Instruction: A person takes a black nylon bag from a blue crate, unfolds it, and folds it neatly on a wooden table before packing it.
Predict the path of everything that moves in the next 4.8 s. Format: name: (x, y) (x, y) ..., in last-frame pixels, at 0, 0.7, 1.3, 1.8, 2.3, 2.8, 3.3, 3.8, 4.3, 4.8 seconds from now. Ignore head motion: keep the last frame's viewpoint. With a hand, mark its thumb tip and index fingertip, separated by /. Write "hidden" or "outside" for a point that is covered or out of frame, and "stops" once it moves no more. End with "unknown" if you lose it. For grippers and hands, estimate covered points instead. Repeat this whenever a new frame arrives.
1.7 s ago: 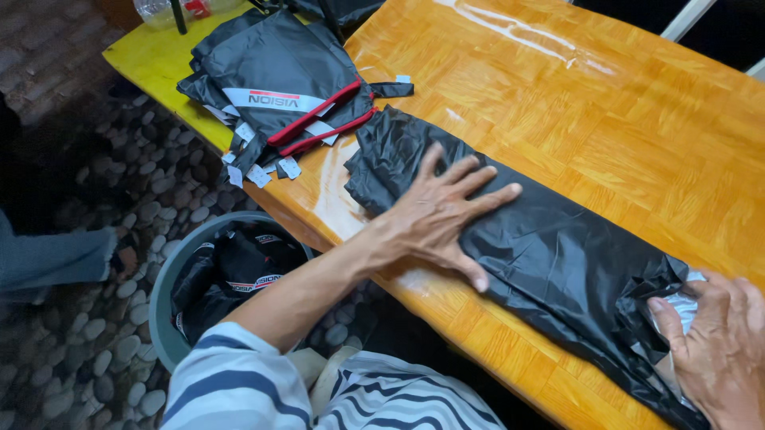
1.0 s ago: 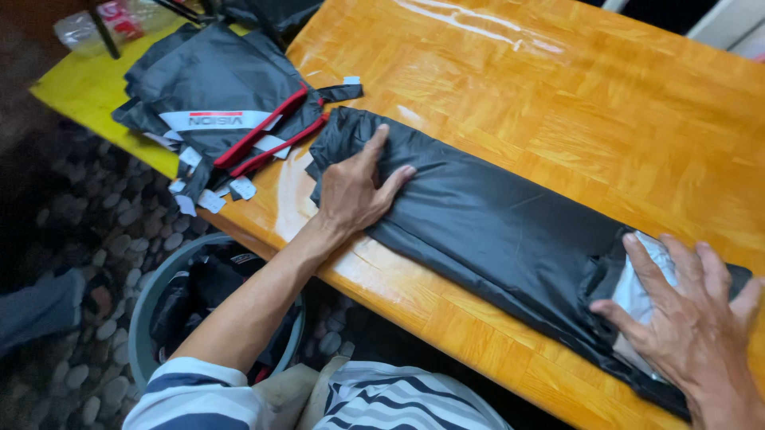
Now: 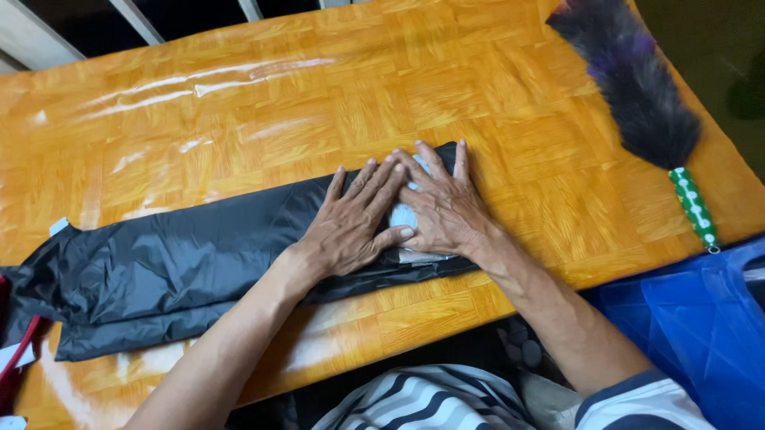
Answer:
black nylon bag with silver panel: (263, 248) (265, 254) (260, 255) (238, 259) (210, 278) (210, 284) (267, 240) (280, 242) (288, 243) (294, 242)
left hand: (414, 240)/(405, 175) (422, 281)/(397, 178) (422, 261)/(376, 169) (372, 245)/(339, 196) (343, 294)/(341, 255) (318, 304)/(292, 291) (348, 287)/(339, 244) (302, 265)/(277, 260) (262, 249)/(262, 262) (184, 246)/(64, 287)
right hand: (401, 248)/(389, 187) (466, 220)/(488, 179) (402, 237)/(425, 208) (412, 254)/(412, 223) (358, 280)/(313, 236) (384, 282)/(301, 257) (335, 209)/(311, 177) (326, 218)/(316, 166) (324, 219)/(338, 182) (326, 215)/(338, 171)

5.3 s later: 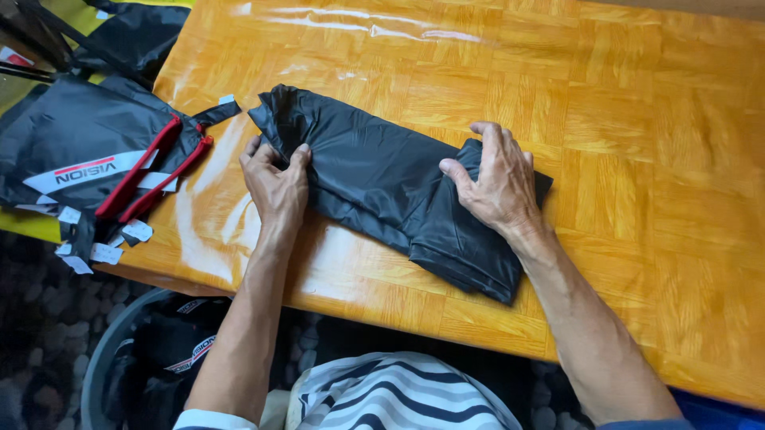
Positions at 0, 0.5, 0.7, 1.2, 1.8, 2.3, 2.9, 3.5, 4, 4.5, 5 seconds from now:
black nylon bag with silver panel: (400, 185) (392, 187) (387, 189) (386, 190) (363, 179) (368, 178) (373, 182) (367, 178) (369, 178) (364, 179) (386, 179)
left hand: (306, 154)/(295, 161) (309, 162)/(293, 146) (275, 177)/(305, 100) (417, 262)/(431, 219) (399, 250)/(406, 255) (436, 249)/(447, 228) (434, 261)/(443, 235) (425, 245)/(447, 236) (432, 254)/(447, 227) (431, 252)/(440, 224) (385, 183)/(367, 171)
right hand: (443, 167)/(474, 132) (507, 129)/(506, 136) (497, 135)/(507, 149) (539, 114)/(532, 142) (437, 146)/(464, 151) (436, 149)/(462, 143) (450, 154)/(447, 151) (439, 207)/(475, 167) (448, 212)/(456, 162) (437, 192)/(432, 150) (420, 183)/(426, 154)

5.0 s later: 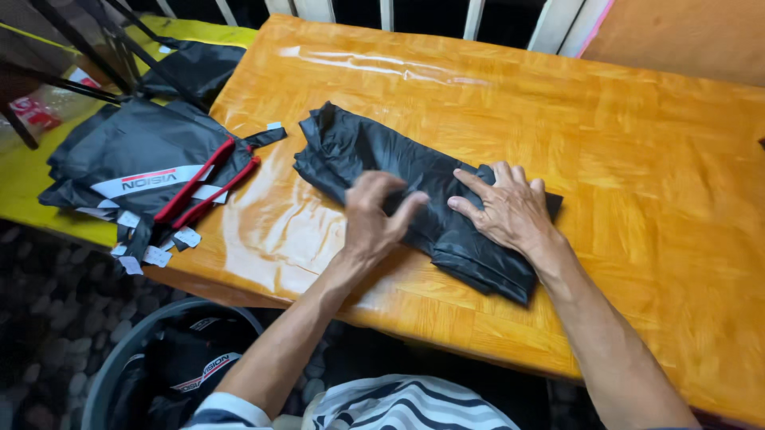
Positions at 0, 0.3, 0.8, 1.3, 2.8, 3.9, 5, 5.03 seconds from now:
black nylon bag with silver panel: (424, 201) (427, 204) (433, 198) (460, 216) (454, 212) stops
left hand: (425, 204)/(409, 193) (364, 175)/(280, 176) (376, 160)/(353, 156) (380, 202)/(409, 156) (453, 201)/(469, 165) (450, 210)/(468, 176) (463, 214)/(475, 180) (463, 215)/(475, 181)
right hand: (455, 206)/(459, 182) (455, 205)/(463, 179) (458, 206)/(465, 181) (456, 206)/(462, 180) (460, 211)/(472, 189) (465, 202)/(468, 177) (447, 246)/(463, 206) (446, 248)/(464, 205)

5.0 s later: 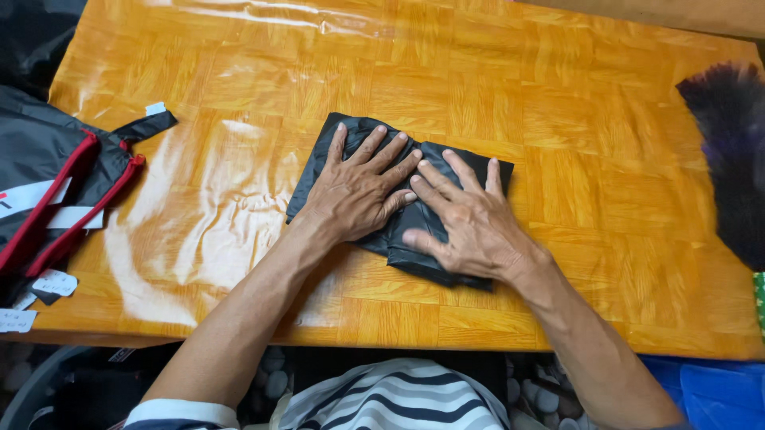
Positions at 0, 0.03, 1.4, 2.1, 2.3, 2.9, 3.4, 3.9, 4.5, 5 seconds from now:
black nylon bag with silver panel: (400, 197) (402, 197) (405, 201) (462, 204) (452, 199) (446, 202) (444, 204) (436, 205) (438, 199) (458, 168)
left hand: (416, 201)/(423, 159) (416, 202)/(423, 160) (413, 208)/(427, 177) (473, 226)/(485, 191) (471, 229)/(471, 201) (453, 204)/(455, 182) (441, 207)/(437, 190) (440, 191)/(438, 182) (452, 172)/(440, 164) (428, 202)/(413, 123)
right hand: (405, 245)/(415, 192) (405, 247)/(416, 191) (420, 228)/(427, 201) (567, 211)/(591, 170) (450, 250)/(537, 177) (452, 243)/(512, 176) (509, 234)/(499, 170) (463, 212)/(453, 171) (450, 205)/(521, 144) (476, 147)/(499, 124)

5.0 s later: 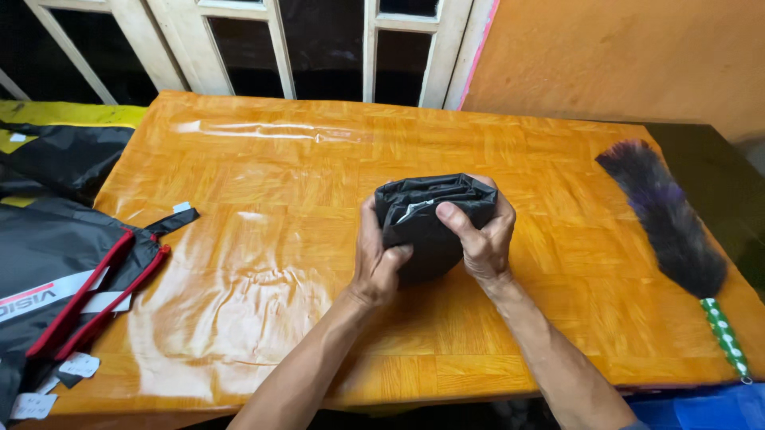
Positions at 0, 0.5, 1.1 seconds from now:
black nylon bag with silver panel: (430, 227) (418, 226) (409, 212)
left hand: (411, 255)/(393, 198) (394, 233)/(380, 216) (409, 221)/(377, 218)
right hand: (440, 210)/(455, 194) (448, 177)/(438, 199) (463, 176)/(442, 186)

